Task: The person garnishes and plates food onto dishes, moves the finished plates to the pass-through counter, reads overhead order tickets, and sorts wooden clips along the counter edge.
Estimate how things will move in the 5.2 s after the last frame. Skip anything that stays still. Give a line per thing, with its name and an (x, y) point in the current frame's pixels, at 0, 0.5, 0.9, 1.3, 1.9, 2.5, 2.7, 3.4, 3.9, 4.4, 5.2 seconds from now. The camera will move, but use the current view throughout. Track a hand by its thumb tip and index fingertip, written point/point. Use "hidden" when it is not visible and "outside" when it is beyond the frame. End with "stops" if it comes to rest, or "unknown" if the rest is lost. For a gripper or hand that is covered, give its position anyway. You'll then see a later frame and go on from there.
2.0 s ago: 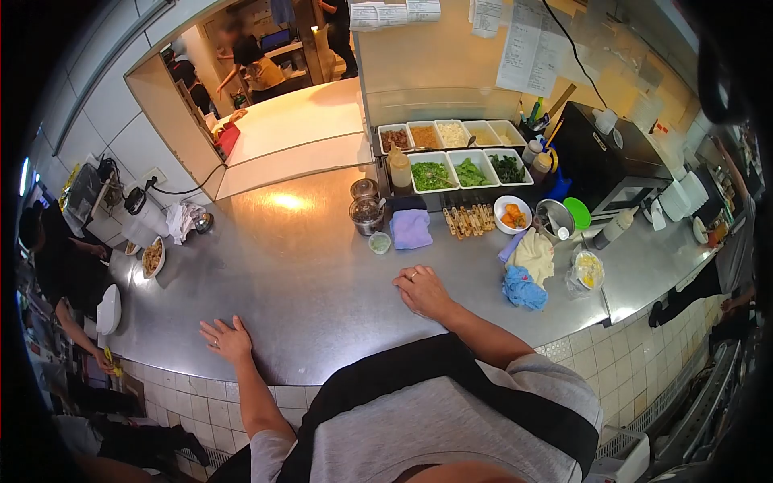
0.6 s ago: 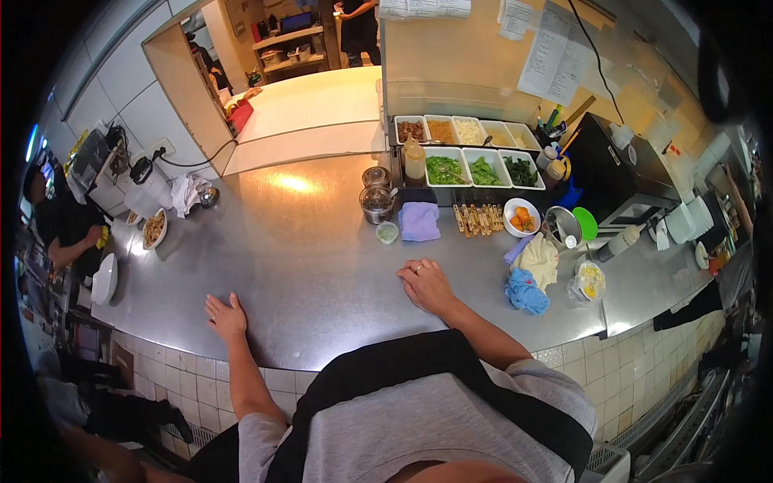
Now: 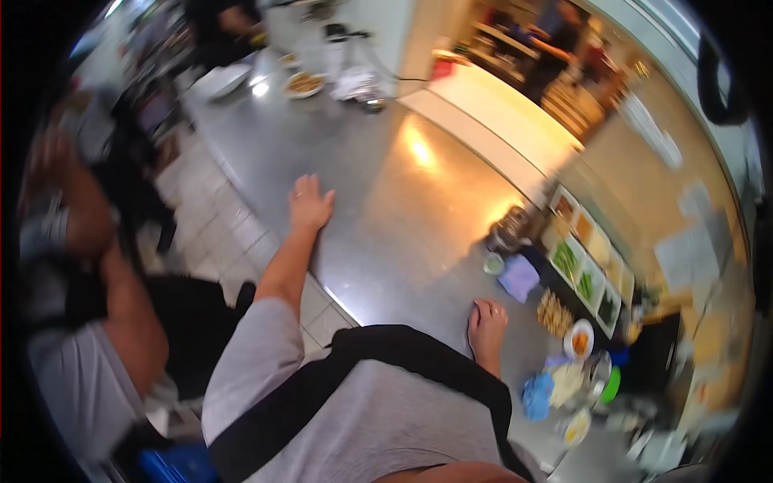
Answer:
blue cloth: (537, 395) (537, 395) (537, 395) (537, 395) (537, 395) (537, 395) (537, 395) (539, 396) (540, 397) (540, 396) (529, 377)
right hand: (476, 311)/(478, 301) (475, 313)/(476, 303) (475, 312)/(477, 302) (478, 313)/(481, 304) (479, 313)/(480, 304) (479, 314)/(481, 303) (478, 315)/(481, 305) (503, 408)/(511, 402) (506, 412)/(514, 408) (507, 413)/(515, 407) (501, 332)/(510, 321)

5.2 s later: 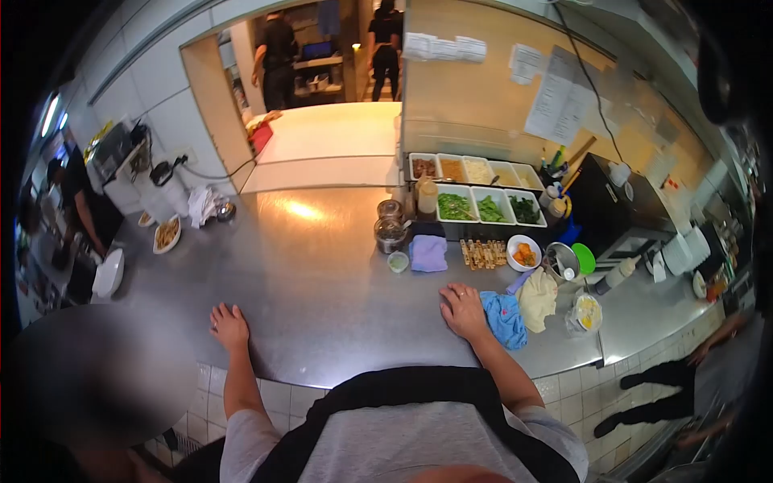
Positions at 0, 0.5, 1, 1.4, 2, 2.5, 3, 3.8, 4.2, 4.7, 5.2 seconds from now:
right hand: (444, 307)/(444, 292) (438, 288)/(436, 275) stops

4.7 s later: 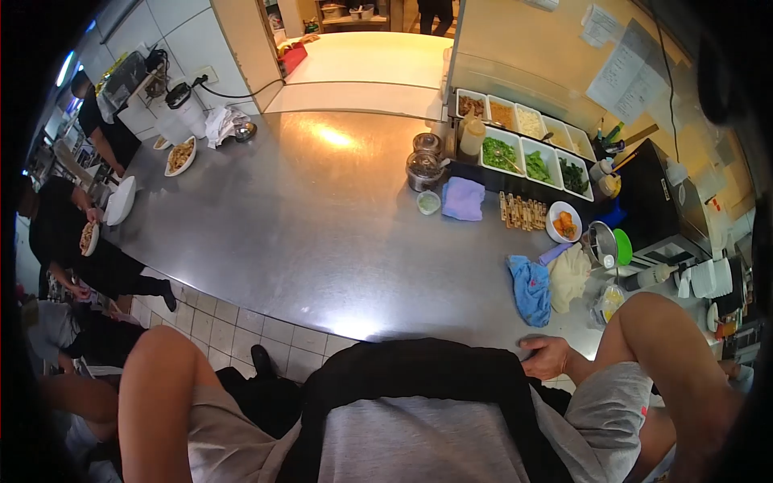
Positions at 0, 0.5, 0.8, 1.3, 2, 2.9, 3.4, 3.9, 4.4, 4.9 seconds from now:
square white plate of fried food: (89, 237) (89, 237) (89, 237) (89, 237) (89, 237) (150, 187) (171, 192) (307, 192) (328, 196) (328, 196)
right hand: (534, 345)/(511, 361) (535, 384)/(512, 412) (534, 429)/(513, 467) outside unknown

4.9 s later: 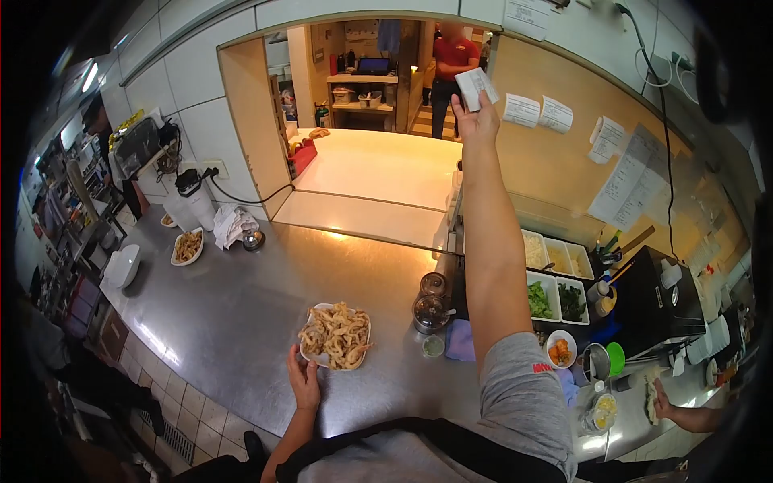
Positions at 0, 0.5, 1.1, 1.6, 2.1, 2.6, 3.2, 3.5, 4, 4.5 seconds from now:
white paper order ticket: (476, 88) (276, 340) (217, 238) (233, 218) stops
left hand: (313, 362)/(296, 345) (289, 380)/(269, 351) (218, 244)/(215, 233) (226, 211)/(225, 208) (268, 322)/(268, 312) (309, 357)/(313, 348) (248, 254)/(233, 240) (247, 232)/(232, 220) (255, 242)/(239, 228) (302, 325)/(292, 305)
right hand: (480, 91)/(478, 86) (288, 336)/(285, 327) (388, 396)/(391, 384) (394, 403)/(401, 388) (479, 384)/(488, 372) (497, 370)/(502, 354) (485, 392)/(486, 379) (482, 395)/(484, 379) (498, 343)/(503, 326) (435, 228)/(437, 228)

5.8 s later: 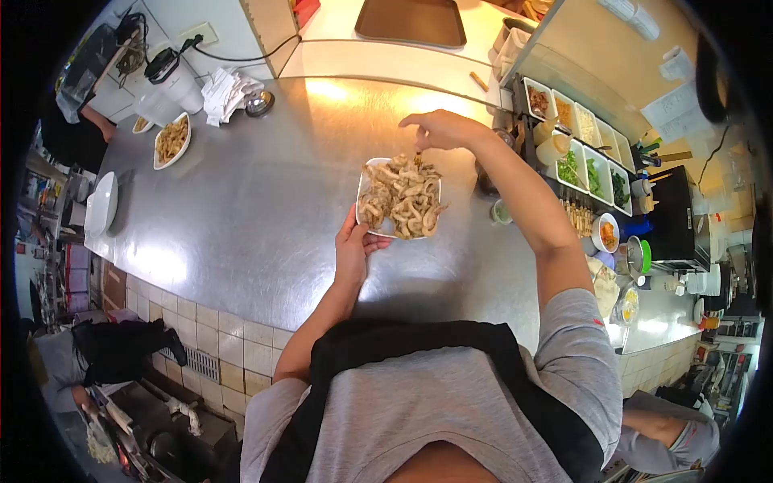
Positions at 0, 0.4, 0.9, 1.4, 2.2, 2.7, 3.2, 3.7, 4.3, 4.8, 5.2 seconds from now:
square white plate of fried food: (400, 197) (389, 104) (384, 51) stops
wooden clip: (419, 155) (404, 72) (405, 32) (405, 32) (405, 32) (405, 32) (405, 32) hidden hidden hidden hidden
wooden clip: (478, 82) (478, 82) (465, 87) (477, 287) (566, 219) hidden hidden hidden hidden hidden hidden
bunch of wooden clips: (579, 219) (579, 219) (579, 219) (579, 219) (579, 219) (572, 215) (559, 233) (491, 300) stops
pale wooden clip: hidden hidden hidden hidden hidden hidden hidden (535, 326) (532, 331) (542, 367) (495, 386)
left hand: (366, 222)/(365, 201) (363, 119)/(359, 110) (337, 190)/(338, 179) (300, 278)/(294, 263) (297, 283)/(285, 269) (298, 283)/(286, 269) (298, 283)/(286, 268) (353, 335)/(356, 329) (377, 340)/(367, 324) (394, 356)/(388, 337) (422, 367)/(420, 346)
right hand: (421, 140)/(410, 128) (477, 101)/(475, 86) (470, 97)/(465, 91) (487, 290)/(485, 289) (572, 239)/(580, 226) (564, 215)/(580, 207) (548, 239)/(564, 226) (485, 313)/(509, 296) (533, 323)/(535, 319) (542, 358)/(546, 353) (491, 383)/(491, 374)

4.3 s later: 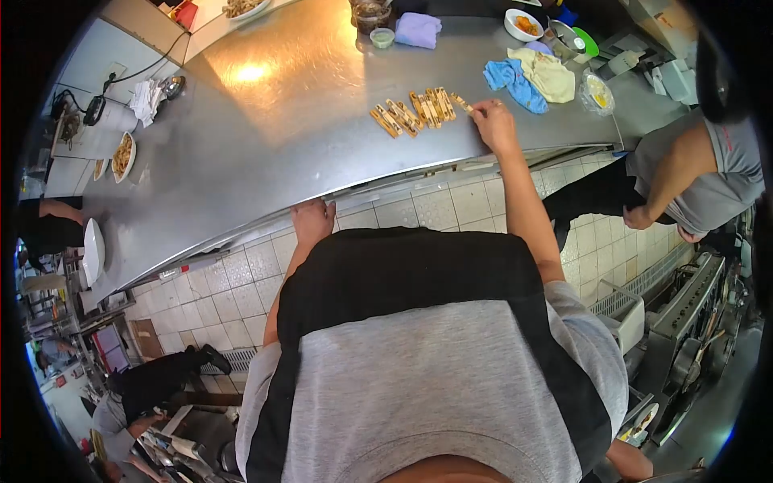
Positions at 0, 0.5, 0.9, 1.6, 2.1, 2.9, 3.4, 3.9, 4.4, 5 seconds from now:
pale wooden clip: (463, 104) (507, 144) (470, 193) (415, 216) (407, 217) (408, 212) (395, 212) (395, 212) hidden hidden
tan wooden clip: (383, 123) (383, 123) (383, 123) (383, 123) (383, 123) (383, 123) (383, 123) (388, 138) (485, 146) (554, 155)
left hand: (333, 207)/(319, 197) (353, 212)/(341, 197) (384, 210)/(373, 190) (339, 226)/(328, 199) (317, 225)/(293, 192) (317, 219)/(291, 187) (316, 217)/(290, 186) (314, 212)/(289, 179) stops
right hand: (475, 112)/(477, 109) (513, 150)/(515, 143) (473, 203)/(471, 195) (417, 219)/(414, 214) (411, 222)/(408, 218) (411, 220)/(409, 219) (406, 195)/(405, 186) (404, 164)/(401, 145) (495, 165)/(499, 159) (556, 160)/(556, 161)

